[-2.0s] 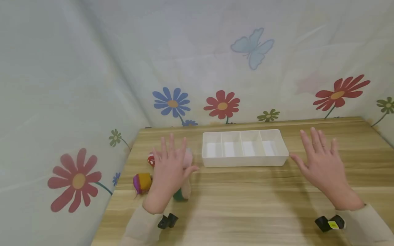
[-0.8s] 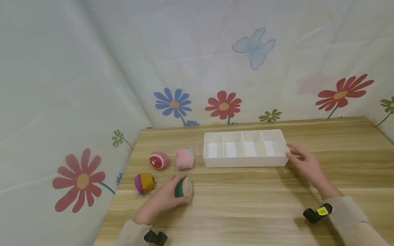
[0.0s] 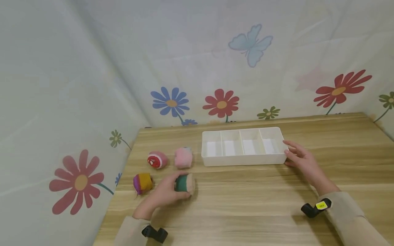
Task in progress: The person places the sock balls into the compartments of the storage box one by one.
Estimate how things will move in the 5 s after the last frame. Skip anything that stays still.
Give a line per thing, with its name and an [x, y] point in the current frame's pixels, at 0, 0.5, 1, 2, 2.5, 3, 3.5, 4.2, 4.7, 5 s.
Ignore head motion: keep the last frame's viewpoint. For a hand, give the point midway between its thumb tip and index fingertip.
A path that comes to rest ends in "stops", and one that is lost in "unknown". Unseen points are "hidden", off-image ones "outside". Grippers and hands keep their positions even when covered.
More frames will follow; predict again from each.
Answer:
green and beige sock ball: [185, 184] [188, 174] [193, 165] [206, 146] [209, 143] [211, 142] [212, 143] [213, 150] stops
left hand: [186, 181] [188, 171] [193, 164] [205, 144] [208, 142] [210, 141] [211, 142] [207, 142] [205, 143] [199, 143]

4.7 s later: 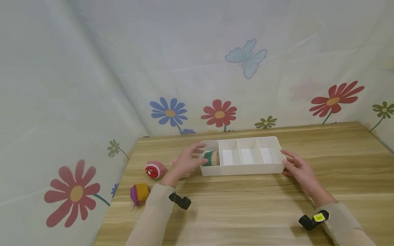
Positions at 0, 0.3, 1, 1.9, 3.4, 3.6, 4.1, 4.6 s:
left hand: [203, 151] [198, 152] [186, 157] [172, 164] [142, 176] [139, 179] [141, 184] [143, 185]

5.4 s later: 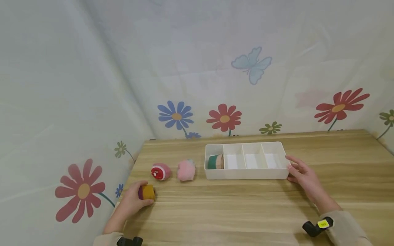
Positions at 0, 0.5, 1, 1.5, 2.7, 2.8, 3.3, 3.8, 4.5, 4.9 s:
yellow and purple sock ball: [147, 193] [147, 190] [151, 185] [155, 180] [170, 171] [172, 171] [180, 168] [183, 166] [192, 162] [197, 160]
left hand: [148, 189] [149, 187] [153, 182] [157, 178] [170, 169] [172, 168] [180, 166] [184, 164] [192, 160] [198, 158]

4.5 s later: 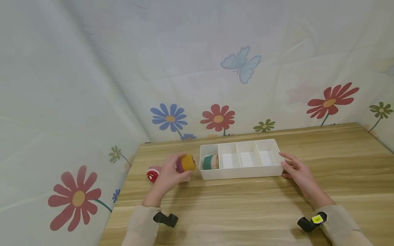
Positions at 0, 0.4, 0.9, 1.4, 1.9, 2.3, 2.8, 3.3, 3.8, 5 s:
yellow and purple sock ball: [186, 163] [192, 161] [200, 159] [210, 155] [217, 154] [222, 153] [226, 154] [228, 154] [228, 160] [228, 160]
left hand: [186, 162] [192, 159] [200, 157] [211, 154] [217, 152] [222, 151] [226, 152] [227, 152] [227, 153] [210, 154]

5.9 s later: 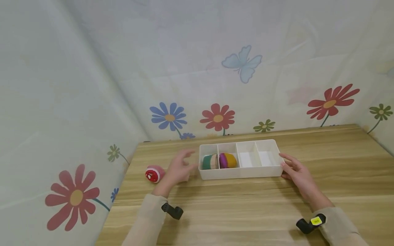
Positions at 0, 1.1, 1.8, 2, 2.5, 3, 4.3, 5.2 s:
light pink sock ball: [181, 170] [181, 170] [183, 171] [183, 170] [184, 170] [184, 170] [187, 159] [196, 155]
left hand: [193, 156] [180, 162] [183, 167] [183, 167] [184, 168] [184, 168] [187, 157] [195, 152]

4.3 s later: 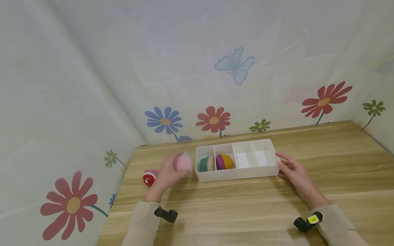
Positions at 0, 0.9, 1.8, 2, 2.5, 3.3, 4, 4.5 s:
light pink sock ball: [183, 163] [192, 158] [204, 155] [207, 155] [215, 154] [225, 153] [235, 154] [240, 153]
left hand: [183, 160] [192, 155] [204, 153] [206, 152] [214, 152] [225, 151] [234, 150] [240, 150]

